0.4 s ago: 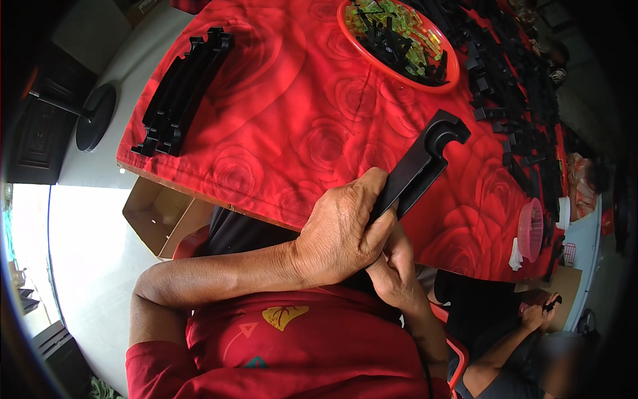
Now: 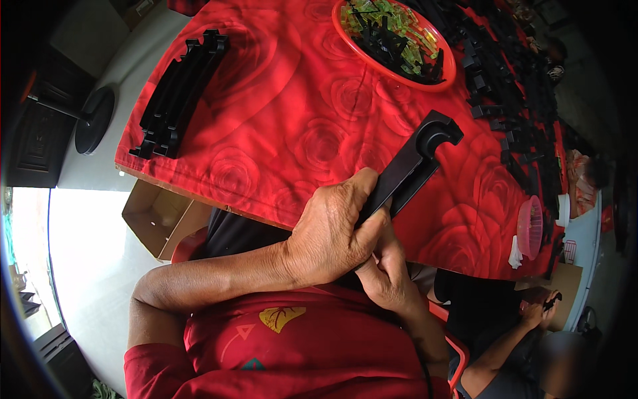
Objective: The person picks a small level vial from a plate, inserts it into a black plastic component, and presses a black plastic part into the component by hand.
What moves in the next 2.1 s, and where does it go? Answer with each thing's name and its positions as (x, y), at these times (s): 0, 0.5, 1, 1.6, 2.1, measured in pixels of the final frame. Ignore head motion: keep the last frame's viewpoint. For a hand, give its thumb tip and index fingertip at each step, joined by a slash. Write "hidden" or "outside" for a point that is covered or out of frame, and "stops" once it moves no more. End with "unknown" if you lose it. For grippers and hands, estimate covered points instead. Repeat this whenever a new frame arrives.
long black plastic component with a hooked end: (399, 180) (410, 216) (386, 229) (380, 234) (371, 200)
left hand: (378, 206)/(370, 199) (378, 231)/(374, 220) (362, 243)/(358, 232) (356, 251)/(348, 236) (381, 206)/(376, 175)
right hand: (345, 254)/(354, 202) (446, 210)/(468, 162) (414, 233)/(405, 206) (398, 244)/(391, 230) (391, 227)/(389, 213)

